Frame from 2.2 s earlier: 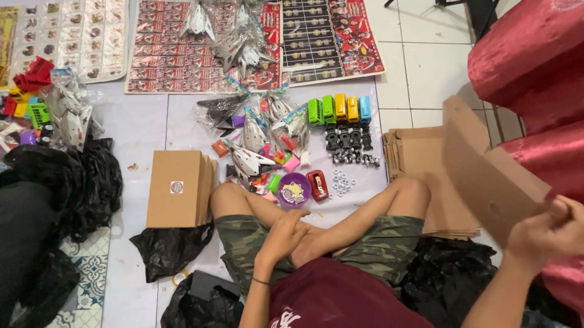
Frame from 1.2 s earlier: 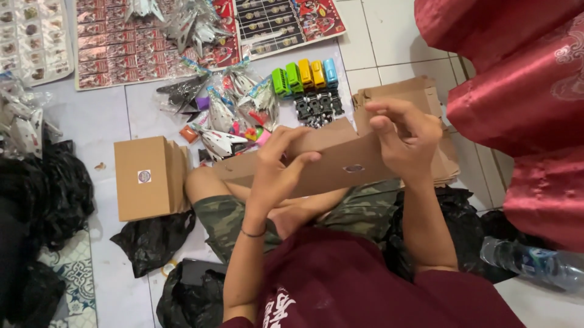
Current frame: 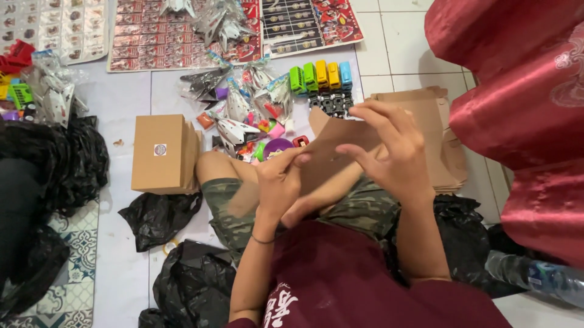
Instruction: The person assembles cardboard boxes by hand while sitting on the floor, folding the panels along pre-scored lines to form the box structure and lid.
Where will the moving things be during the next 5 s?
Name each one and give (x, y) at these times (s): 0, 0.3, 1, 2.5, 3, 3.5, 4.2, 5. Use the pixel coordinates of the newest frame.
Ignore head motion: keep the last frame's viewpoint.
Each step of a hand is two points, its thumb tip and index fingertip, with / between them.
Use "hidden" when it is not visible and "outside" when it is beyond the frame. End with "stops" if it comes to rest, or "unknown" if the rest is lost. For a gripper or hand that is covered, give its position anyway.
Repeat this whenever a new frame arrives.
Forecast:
brown cardboard box blank with round sticker: (321, 162) (329, 161) (324, 156) (331, 162) (326, 175) (322, 173) (322, 181) (306, 153)
left hand: (309, 156)/(313, 154) (307, 155)/(303, 135) (315, 157)/(283, 126) (310, 177)/(297, 142) (313, 151)/(303, 143) (290, 150)/(300, 158) (317, 166)/(315, 162) (287, 142)/(266, 119)
right hand: (337, 141)/(352, 107) (331, 150)/(340, 115) (327, 149)/(323, 129) (364, 146)/(368, 141) (330, 158)/(332, 152) (326, 170)/(335, 142) (322, 167)/(326, 158) (347, 151)/(355, 151)

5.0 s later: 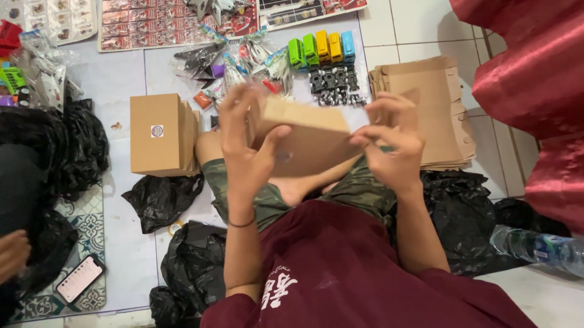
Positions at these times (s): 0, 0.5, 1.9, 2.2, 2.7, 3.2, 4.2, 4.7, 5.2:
brown cardboard box blank with round sticker: (306, 137) (334, 107) (299, 109) (292, 109) (296, 135) (281, 123) (296, 163) (302, 172) (311, 179)
left hand: (284, 126)/(260, 102) (298, 136)/(278, 123) (328, 157)/(274, 116) (327, 166)/(266, 121) (286, 152)/(254, 130) (291, 160)/(272, 156) (278, 158)/(272, 140) (273, 147)/(265, 139) (318, 164)/(278, 119)
right hand: (349, 133)/(358, 133) (396, 115)/(390, 118) (328, 146)/(335, 133) (325, 151)/(334, 137) (345, 132)/(349, 117) (301, 142)/(307, 114) (309, 146)/(305, 140) (311, 149)/(307, 144) (314, 152)/(316, 140)

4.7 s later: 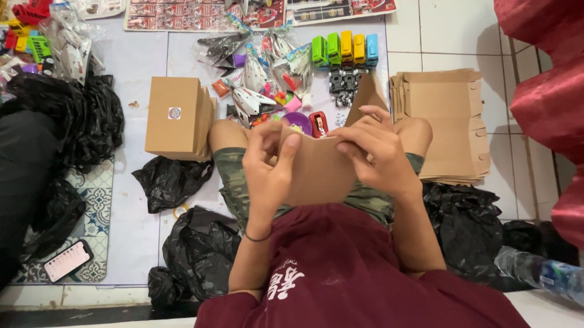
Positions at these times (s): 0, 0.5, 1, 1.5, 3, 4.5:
brown cardboard box blank with round sticker: (321, 166) (330, 174) (326, 153) (327, 153) (352, 134) (270, 116)
left hand: (296, 137)/(288, 128) (339, 159)/(304, 109) (332, 161)/(313, 129) (334, 163)/(323, 127) (285, 191)/(274, 135) (327, 144)/(324, 119)
right hand: (333, 143)/(330, 138) (335, 147)/(339, 135) (340, 159)/(355, 128) (336, 161)/(336, 116) (401, 114)/(421, 62) (328, 140)/(329, 133)

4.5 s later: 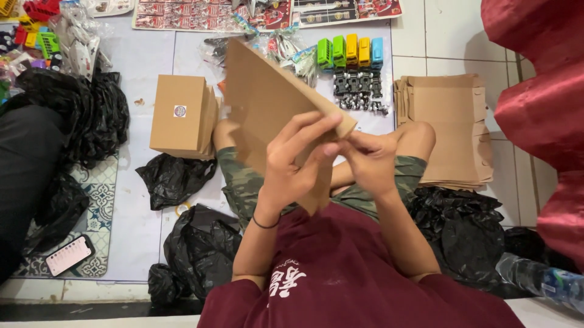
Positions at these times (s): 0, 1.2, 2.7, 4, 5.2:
brown cardboard box blank with round sticker: (278, 114) (305, 150) (293, 138) (272, 154) (281, 138)
left hand: (335, 143)/(333, 117) (262, 118)/(226, 106) (331, 148)/(322, 143) (315, 156)/(315, 158) (322, 137)/(314, 118)
right hand: (334, 140)/(335, 133) (371, 113)/(373, 116) (332, 149)/(335, 140) (324, 182)/(336, 172) (326, 148)/(335, 147)

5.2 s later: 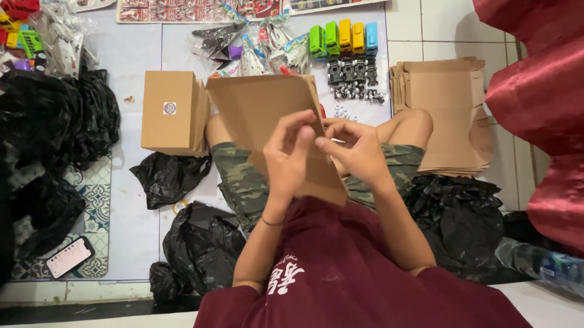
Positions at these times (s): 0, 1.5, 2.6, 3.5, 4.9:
brown cardboard box blank with round sticker: (274, 132) (282, 151) (266, 170) (287, 148) (267, 130)
left hand: (316, 130)/(308, 111) (325, 147)/(315, 138) (301, 149)/(292, 145) (207, 125)/(243, 109) (299, 129)/(303, 131)
right hand: (322, 141)/(331, 139) (320, 144)/(322, 141) (300, 154)/(301, 147) (328, 143)/(341, 135) (324, 157)/(325, 149)

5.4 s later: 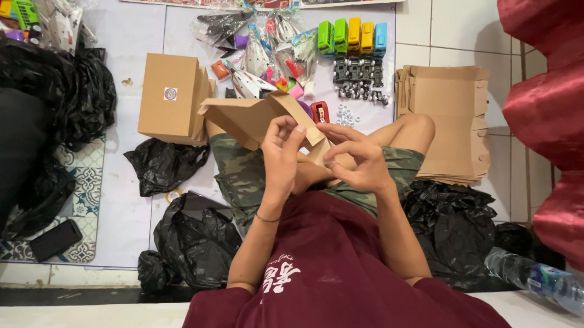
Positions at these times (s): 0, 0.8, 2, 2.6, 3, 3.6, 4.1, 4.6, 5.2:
brown cardboard box blank with round sticker: (265, 123) (271, 120) (226, 143) (216, 147) (208, 161) (212, 156) (217, 154) (233, 136) (241, 132)
left hand: (300, 127)/(295, 123) (310, 145)/(309, 140) (302, 163)/(283, 143) (297, 160)/(283, 145) (278, 154)/(273, 148) (279, 156)/(276, 150) (283, 152)/(279, 147) (294, 149)/(292, 142) (295, 150)/(293, 141)
right hand: (324, 162)/(325, 159) (314, 157)/(326, 140) (299, 146)/(299, 141) (285, 154)/(289, 152) (275, 155)/(278, 153) (279, 158)/(281, 155) (282, 154)/(285, 152) (297, 147)/(299, 146) (300, 146)/(302, 145)

